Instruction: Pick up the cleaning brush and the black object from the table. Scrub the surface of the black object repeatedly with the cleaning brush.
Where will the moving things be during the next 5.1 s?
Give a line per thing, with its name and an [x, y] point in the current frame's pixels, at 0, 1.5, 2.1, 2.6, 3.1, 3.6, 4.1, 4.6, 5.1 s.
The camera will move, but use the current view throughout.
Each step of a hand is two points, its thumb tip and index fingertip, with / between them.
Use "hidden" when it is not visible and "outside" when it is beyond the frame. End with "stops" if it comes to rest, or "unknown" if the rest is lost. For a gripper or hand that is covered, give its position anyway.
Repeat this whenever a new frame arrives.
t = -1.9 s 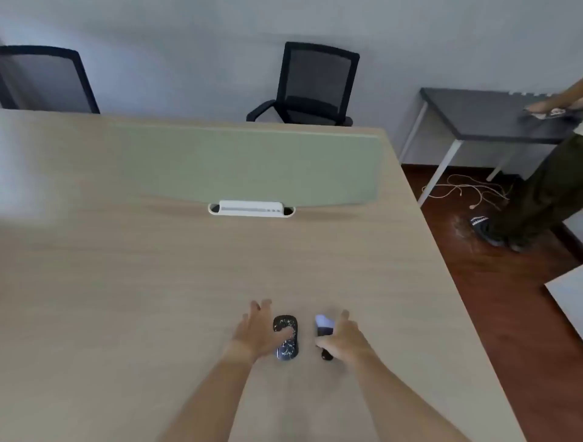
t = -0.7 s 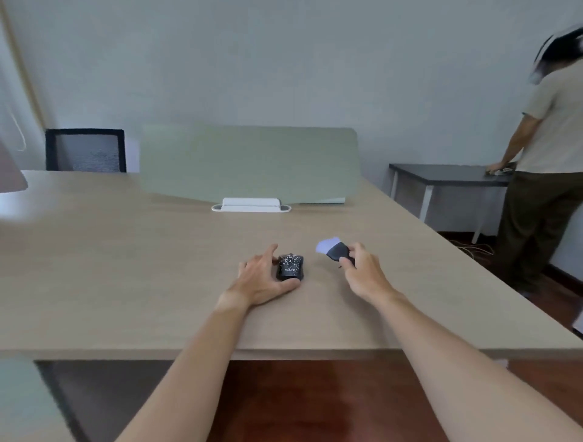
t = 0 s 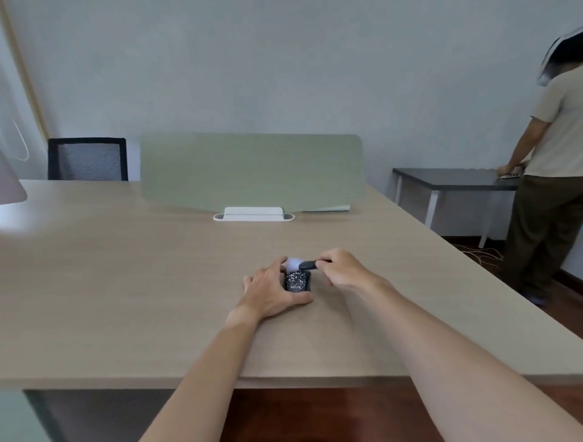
black cleaning brush with lavender bristles: [304, 265] [305, 261] [307, 269] [298, 265] [306, 267] [310, 266] [288, 263] [302, 265] [298, 267]
left hand: [314, 293]/[290, 256] [316, 293]/[280, 253] [318, 293]/[289, 260] [313, 292]/[285, 261] [316, 291]/[283, 257] [319, 294]/[282, 256] [318, 294]/[289, 250] [319, 294]/[270, 245] [319, 293]/[268, 247]
right hand: [321, 263]/[319, 274] [321, 249]/[305, 254] [326, 260]/[305, 259] [321, 256]/[299, 259] [326, 258]/[303, 256] [334, 263]/[310, 259] [306, 250]/[289, 252] [320, 254]/[301, 254] [318, 257]/[296, 257]

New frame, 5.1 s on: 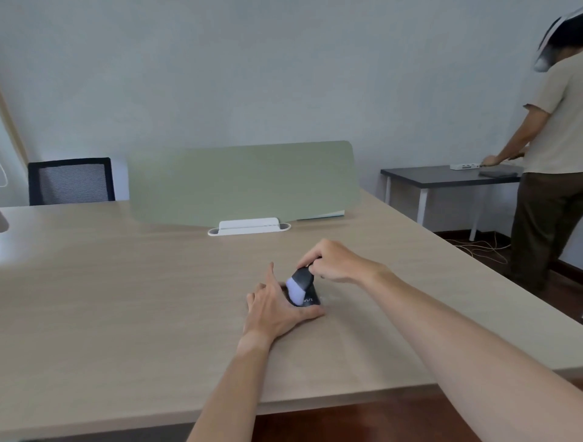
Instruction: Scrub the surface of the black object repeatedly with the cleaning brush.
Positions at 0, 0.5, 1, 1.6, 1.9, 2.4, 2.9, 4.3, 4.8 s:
black computer mouse: [303, 297] [299, 297] [298, 294] [298, 294] [299, 295] [295, 292] stops
black cleaning brush with lavender bristles: [302, 280] [310, 284] [321, 280] [316, 266] [307, 272] [314, 273] [313, 274] [310, 284] [309, 274]
left hand: [326, 305]/[269, 261] [324, 308]/[271, 259] [320, 304]/[275, 262] [320, 305]/[276, 264] [317, 305]/[278, 264] [311, 298]/[279, 270] [304, 297]/[276, 275] stops
right hand: [322, 267]/[298, 269] [330, 273]/[306, 275] [341, 271]/[317, 269] [334, 256]/[313, 255] [326, 264]/[308, 261] [328, 262]/[318, 263] [328, 265]/[312, 265] [329, 272]/[312, 273] [325, 266]/[311, 262]

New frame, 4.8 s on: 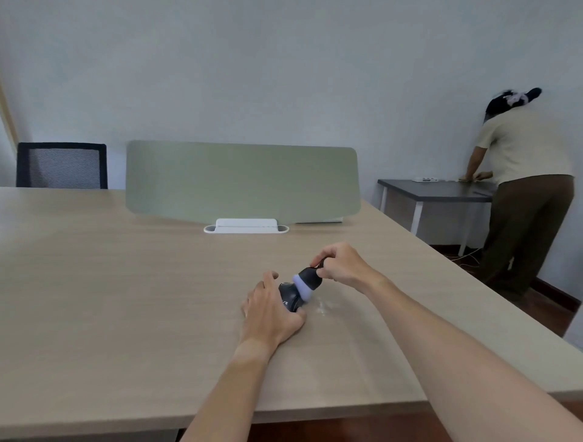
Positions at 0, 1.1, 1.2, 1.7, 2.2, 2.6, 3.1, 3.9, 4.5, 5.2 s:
black cleaning brush with lavender bristles: [310, 279] [294, 276] [302, 276] [307, 276] [306, 278] [314, 268] [316, 273] [306, 286] [298, 280] [318, 280]
left hand: [300, 304]/[276, 275] [295, 306]/[268, 266] [296, 307]/[268, 266] [293, 308]/[269, 267] [293, 308]/[270, 267] [292, 308]/[270, 267] [290, 308]/[269, 267] [290, 300]/[267, 266] [290, 308]/[271, 270] [286, 308]/[270, 270]
right hand: [326, 272]/[313, 268] [305, 268]/[306, 273] [312, 267]/[309, 271] [320, 264]/[312, 268] [325, 265]/[318, 268] [328, 253]/[322, 258] [327, 258]/[323, 261] [323, 289]/[321, 282] [306, 272]/[303, 270] [325, 270]/[322, 272]

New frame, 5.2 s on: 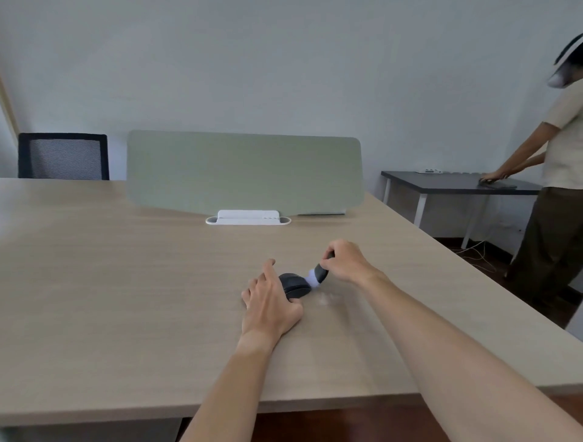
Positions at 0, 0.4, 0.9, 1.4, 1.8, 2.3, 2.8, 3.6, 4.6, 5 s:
black cleaning brush with lavender bristles: [320, 272] [313, 272] [316, 272] [319, 272] [318, 276] [309, 276] [307, 266] [305, 259] stops
left hand: [288, 300]/[272, 262] [288, 300]/[271, 261] [287, 299]/[277, 268] [287, 298]/[283, 272] [283, 298]/[283, 273] [276, 297]/[279, 273] [278, 295]/[287, 274] [296, 296]/[276, 259] [301, 290]/[267, 255] [295, 292]/[264, 255]
right hand: [327, 262]/[324, 264] [323, 260]/[318, 261] [323, 265]/[319, 263] [327, 264]/[321, 263] [329, 265]/[325, 267] [322, 267]/[319, 270] [317, 260]/[317, 263] [318, 255]/[320, 259] [316, 253]/[317, 254] [316, 253]/[313, 251]

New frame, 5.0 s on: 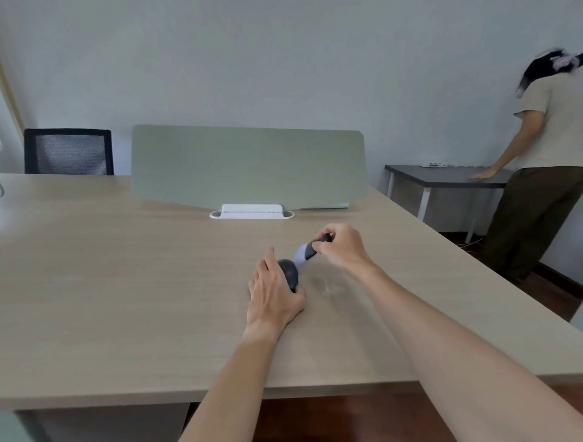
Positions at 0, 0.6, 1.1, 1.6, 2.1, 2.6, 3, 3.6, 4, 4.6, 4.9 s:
black cleaning brush with lavender bristles: [310, 250] [307, 251] [317, 252] [318, 259] [316, 257] [315, 252] [313, 253] [305, 256] [307, 251] [304, 258] [305, 261]
left hand: [299, 284]/[268, 248] [293, 290]/[266, 247] [289, 293]/[267, 248] [289, 294]/[269, 248] [287, 293]/[268, 248] [285, 291]/[268, 249] [286, 291]/[268, 249] [302, 282]/[283, 260] [302, 281]/[284, 265] [304, 281]/[275, 276] [305, 280]/[272, 268]
right hand: [319, 246]/[316, 244] [318, 252]/[310, 249] [330, 251]/[320, 248] [329, 254]/[321, 253] [330, 250]/[320, 251] [331, 253]/[320, 249] [328, 253]/[317, 248] [315, 250]/[311, 247] [320, 249]/[313, 245] [317, 254]/[311, 250] [321, 259]/[313, 255]

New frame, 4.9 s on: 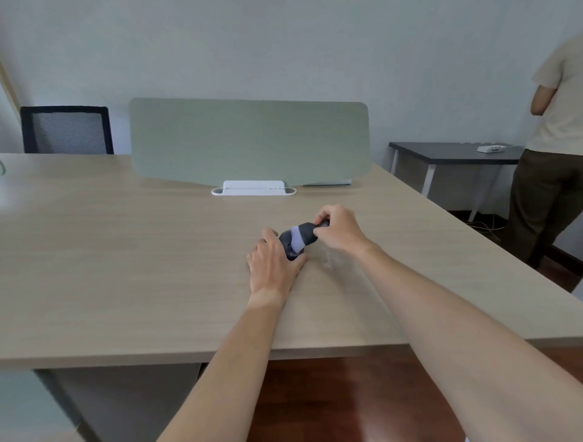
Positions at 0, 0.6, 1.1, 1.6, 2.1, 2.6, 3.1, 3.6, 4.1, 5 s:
black computer mouse: [290, 245] [291, 245] [291, 247] [296, 246] [297, 247] [299, 248] [301, 248] [299, 248] [296, 249] [301, 250]
black cleaning brush with lavender bristles: [307, 233] [311, 222] [302, 226] [317, 223] [319, 222] [324, 226] [314, 227] [318, 234] stops
left hand: [307, 252]/[275, 240] [304, 252]/[272, 235] [299, 250]/[272, 236] [293, 259]/[272, 229] [294, 255]/[280, 246] [292, 252]/[284, 243] [309, 249]/[293, 238] [287, 255]/[293, 238] [288, 252]/[292, 237] [286, 257]/[298, 242]
right hand: [323, 232]/[315, 228] [323, 221]/[318, 217] [314, 225]/[309, 220] [327, 217]/[324, 216] [328, 216]/[324, 216] [336, 218]/[330, 218] [325, 220]/[321, 220] [329, 223]/[322, 225] [327, 237]/[320, 232] [329, 228]/[330, 232]

